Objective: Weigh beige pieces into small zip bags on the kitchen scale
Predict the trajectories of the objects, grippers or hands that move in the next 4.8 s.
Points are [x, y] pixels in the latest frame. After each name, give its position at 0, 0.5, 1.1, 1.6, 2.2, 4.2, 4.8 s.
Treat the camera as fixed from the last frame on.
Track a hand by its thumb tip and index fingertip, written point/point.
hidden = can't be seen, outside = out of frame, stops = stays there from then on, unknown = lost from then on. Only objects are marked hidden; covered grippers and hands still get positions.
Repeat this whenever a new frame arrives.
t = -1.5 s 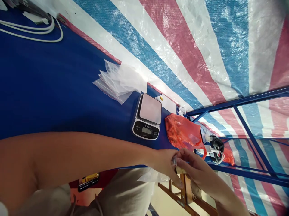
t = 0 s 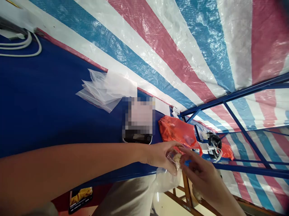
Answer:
clear zip bag with beige pieces: [168, 174] [159, 162] [173, 153] [160, 136] [148, 119] stops
flat beige slice: hidden hidden hidden hidden [167, 161] [170, 167] [198, 165]
left hand: [178, 188]/[185, 154] [179, 162]/[181, 145] [180, 135]/[177, 137] [174, 176]/[169, 174] [166, 178]/[168, 172] [173, 171]/[167, 169] [172, 169]/[166, 169]
right hand: [181, 164]/[177, 150] [180, 156]/[178, 158] [196, 156]/[194, 155] unknown

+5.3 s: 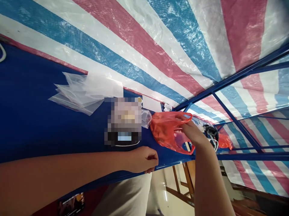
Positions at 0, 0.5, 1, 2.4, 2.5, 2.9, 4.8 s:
red plastic carrier bag: [171, 129] [169, 133] [168, 136] [148, 138] stops
beige piece with dark rind: hidden hidden hidden hidden [163, 167] [156, 128] [118, 125]
left hand: [158, 165]/[156, 168] [160, 165]/[157, 167] [159, 167]/[155, 168] [159, 168]/[155, 169] [158, 168]/[155, 169] [155, 173]/[154, 170] unknown

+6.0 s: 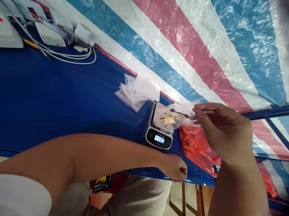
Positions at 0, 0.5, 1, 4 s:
clear zip bag with beige pieces: [174, 117] [184, 123] [169, 118] [169, 118]
left hand: [181, 183]/[183, 182] [180, 182]/[182, 182] [178, 182]/[183, 182] [175, 183]/[171, 179]
right hand: [199, 110]/[199, 107] [210, 109]/[211, 108] [191, 139]/[191, 145] [184, 139]/[185, 156]

